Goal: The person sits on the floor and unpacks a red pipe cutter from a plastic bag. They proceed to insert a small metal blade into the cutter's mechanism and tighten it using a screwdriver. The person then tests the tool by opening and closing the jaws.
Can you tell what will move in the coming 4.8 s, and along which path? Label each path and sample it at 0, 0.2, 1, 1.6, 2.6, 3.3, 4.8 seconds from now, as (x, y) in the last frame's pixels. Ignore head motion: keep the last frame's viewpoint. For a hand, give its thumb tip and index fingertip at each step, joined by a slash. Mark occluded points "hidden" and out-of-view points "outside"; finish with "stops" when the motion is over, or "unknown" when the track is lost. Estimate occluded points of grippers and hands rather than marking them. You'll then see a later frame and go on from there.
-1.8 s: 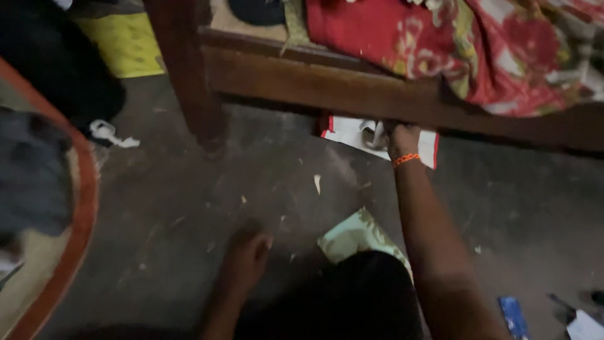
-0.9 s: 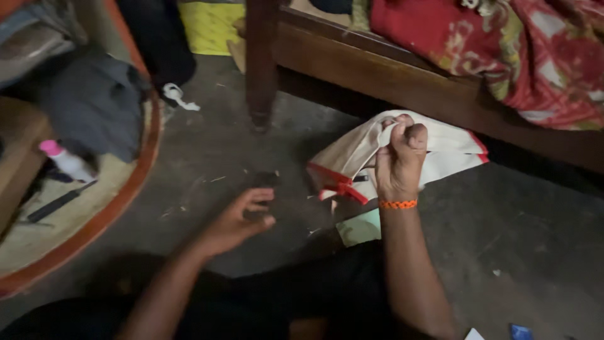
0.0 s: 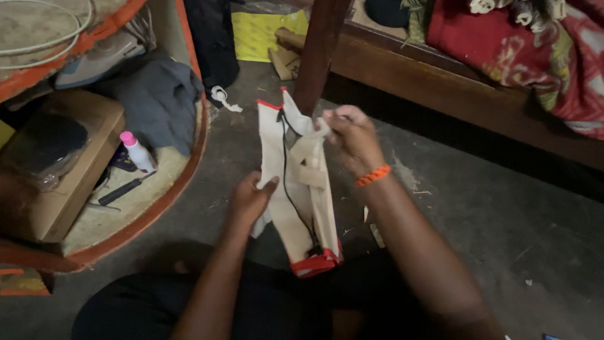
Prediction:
cream canvas bag with red trim: (300, 189) (285, 191) (285, 215) (275, 194) (251, 192) (246, 197) (260, 252)
left hand: (271, 177)/(267, 177) (253, 170)/(240, 159) (270, 189)/(279, 158) (231, 155)/(224, 161) (249, 150)/(243, 148) (245, 143)/(238, 144) (281, 170)/(288, 161)
right hand: (329, 116)/(336, 116) (368, 133)/(377, 126) (377, 231)/(361, 210) (292, 255)/(273, 240) (262, 194)/(239, 187) (248, 169)/(248, 161) (363, 180)/(345, 170)

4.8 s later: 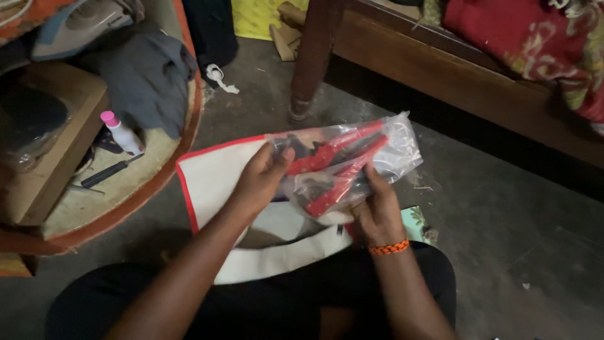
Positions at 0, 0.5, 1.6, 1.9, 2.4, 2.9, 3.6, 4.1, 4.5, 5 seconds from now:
red and black cutter tool: (326, 153) (281, 110) (291, 193) (320, 171) (334, 159) (292, 157) (322, 174) (341, 172) (342, 173) (337, 171)
long clear plastic sleeve: (340, 146) (306, 103) (273, 144) (218, 138) (226, 162) stops
small red and black pliers in plastic wrap: (344, 181) (360, 184) (306, 239) stops
left hand: (290, 148)/(297, 141) (229, 105)/(251, 105) (262, 120)/(256, 118) (189, 102)/(192, 104) (314, 160)/(302, 145) (301, 156)/(308, 147) (315, 170)/(318, 166) (300, 170)/(305, 174) (304, 180)/(307, 183) (305, 179)/(308, 182)
right hand: (371, 163)/(353, 154) (387, 158)/(363, 157) (319, 182)/(296, 193) (348, 168)/(346, 171) (368, 175)/(364, 167) (317, 193)/(308, 176) (315, 192)/(299, 188) (325, 183)/(317, 189) (329, 182)/(323, 190) (326, 186)/(312, 178)

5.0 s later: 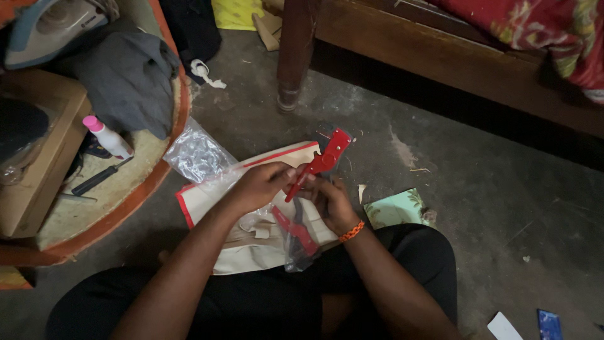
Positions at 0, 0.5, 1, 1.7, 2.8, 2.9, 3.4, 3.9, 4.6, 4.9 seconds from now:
red and black cutter tool: (324, 161) (317, 162) (319, 162) (315, 162) (317, 162) (316, 162) (317, 164) (318, 163) (314, 165) (311, 165)
left hand: (292, 173)/(296, 174) (296, 181)/(300, 180) (300, 187)/(302, 185) (297, 185)/(299, 180) (301, 189)/(303, 186) (301, 190)/(303, 186) (304, 196)/(305, 188) stops
right hand: (313, 177)/(299, 171) (305, 180)/(300, 178) (306, 178)/(303, 181) (305, 178)/(297, 176) (305, 179)/(302, 183) (304, 179)/(301, 183) (305, 177)/(305, 186) (305, 178)/(303, 185) (304, 179)/(304, 188) (301, 180)/(307, 191)

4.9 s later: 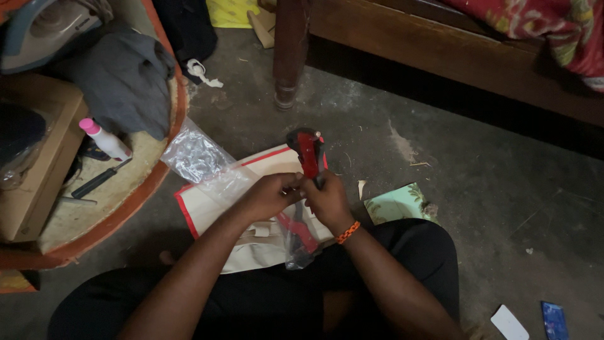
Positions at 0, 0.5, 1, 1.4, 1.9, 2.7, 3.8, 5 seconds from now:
red and black cutter tool: (310, 162) (309, 163) (302, 159) (308, 167) (309, 161) (284, 162) (116, 193) (286, 167)
left hand: (304, 194)/(306, 184) (303, 195)/(304, 186) (267, 144)/(266, 141) (289, 167)/(289, 163) (288, 157)/(283, 161) (259, 158)/(257, 156) (98, 206)/(105, 210) (264, 157)/(258, 166)
right hand: (300, 177)/(306, 188) (299, 179)/(311, 190) (308, 180)/(314, 167) (325, 174)/(333, 152) (323, 174)/(330, 149) (302, 181)/(312, 157) (158, 205)/(164, 180) (293, 185)/(303, 174)

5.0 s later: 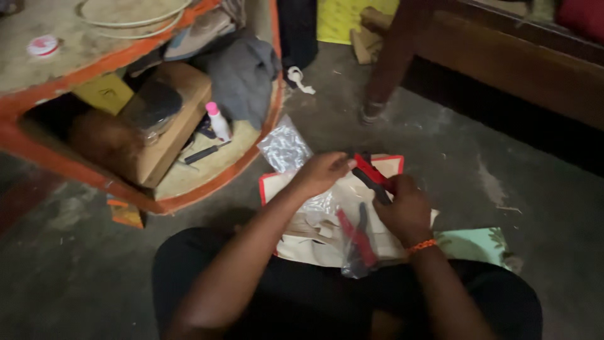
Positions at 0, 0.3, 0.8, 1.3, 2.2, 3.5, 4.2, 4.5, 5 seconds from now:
red and black cutter tool: (372, 177) (369, 176) (371, 181) (365, 178) (380, 182) (393, 171) (379, 175) stops
left hand: (353, 162)/(343, 170) (354, 162)/(344, 171) (355, 162)/(348, 172) (350, 166)/(346, 170) (366, 173)/(361, 175) (347, 171)/(349, 158) (346, 164)/(348, 163) stops
right hand: (375, 196)/(388, 186) (375, 197)/(387, 190) (376, 198)/(388, 193) (368, 196)/(376, 189) (381, 206)/(393, 190) (392, 192)/(382, 192) (378, 195)/(376, 197) stops

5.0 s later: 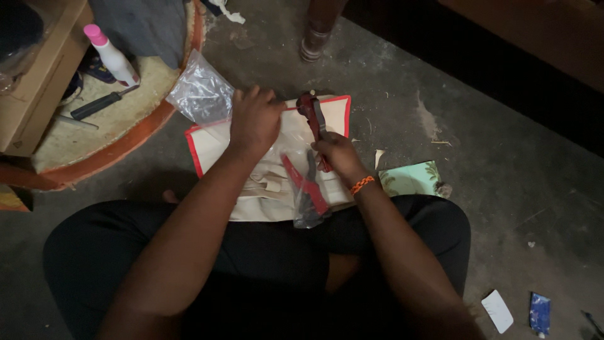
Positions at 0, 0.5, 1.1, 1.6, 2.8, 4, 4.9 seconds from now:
red and black cutter tool: (314, 121) (314, 121) (312, 123) (337, 113) (328, 118) (335, 130) (317, 139)
long clear plastic sleeve: (207, 96) (207, 96) (207, 96) (207, 96) (233, 91) (249, 137) (250, 141)
left hand: (277, 115)/(283, 112) (277, 115)/(283, 112) (276, 118)/(281, 113) (278, 113)/(285, 107) (220, 70)/(221, 58) (272, 100)/(279, 93) (275, 104)/(284, 90)
right hand: (315, 144)/(315, 144) (314, 144)/(315, 146) (312, 148)/(309, 146) (332, 140)/(329, 129) (326, 143)/(319, 128) (333, 158)/(318, 139) (321, 170)/(308, 152)

